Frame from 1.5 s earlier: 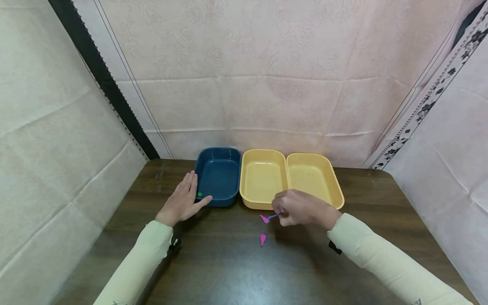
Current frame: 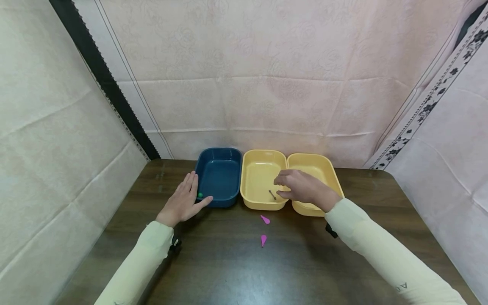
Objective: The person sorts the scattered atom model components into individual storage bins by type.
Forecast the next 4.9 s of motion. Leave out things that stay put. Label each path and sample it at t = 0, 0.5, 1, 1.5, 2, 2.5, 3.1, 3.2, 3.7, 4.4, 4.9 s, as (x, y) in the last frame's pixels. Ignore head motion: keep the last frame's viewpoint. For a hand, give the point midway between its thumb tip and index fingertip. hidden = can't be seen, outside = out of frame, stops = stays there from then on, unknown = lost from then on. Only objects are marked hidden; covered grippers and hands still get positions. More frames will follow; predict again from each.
pink teardrop-shaped piece: (265, 219) (265, 219) (265, 219) (265, 219) (265, 221) (266, 228) (281, 224) (284, 222) (304, 205) (313, 187) (313, 185)
right hand: (275, 191) (274, 206) (270, 221) (266, 225) (264, 227) (267, 232) (281, 227) (284, 225) (302, 209) (312, 192) (311, 188)

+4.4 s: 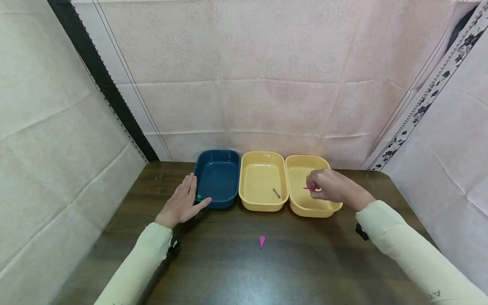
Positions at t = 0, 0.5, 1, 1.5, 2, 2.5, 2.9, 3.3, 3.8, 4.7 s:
pink teardrop-shaped piece: (310, 187) (311, 185) (305, 197) (305, 197) (305, 197) (305, 197) (305, 197) (305, 197) (305, 197) hidden
pink teardrop-shaped piece: (262, 241) (262, 241) (262, 241) (262, 241) (262, 241) (262, 241) (262, 242) (261, 243) (269, 235) (304, 202)
right hand: (310, 192) (309, 189) (302, 185) (290, 195) (272, 212) (261, 233) (259, 241) (263, 245) (269, 238) (304, 207)

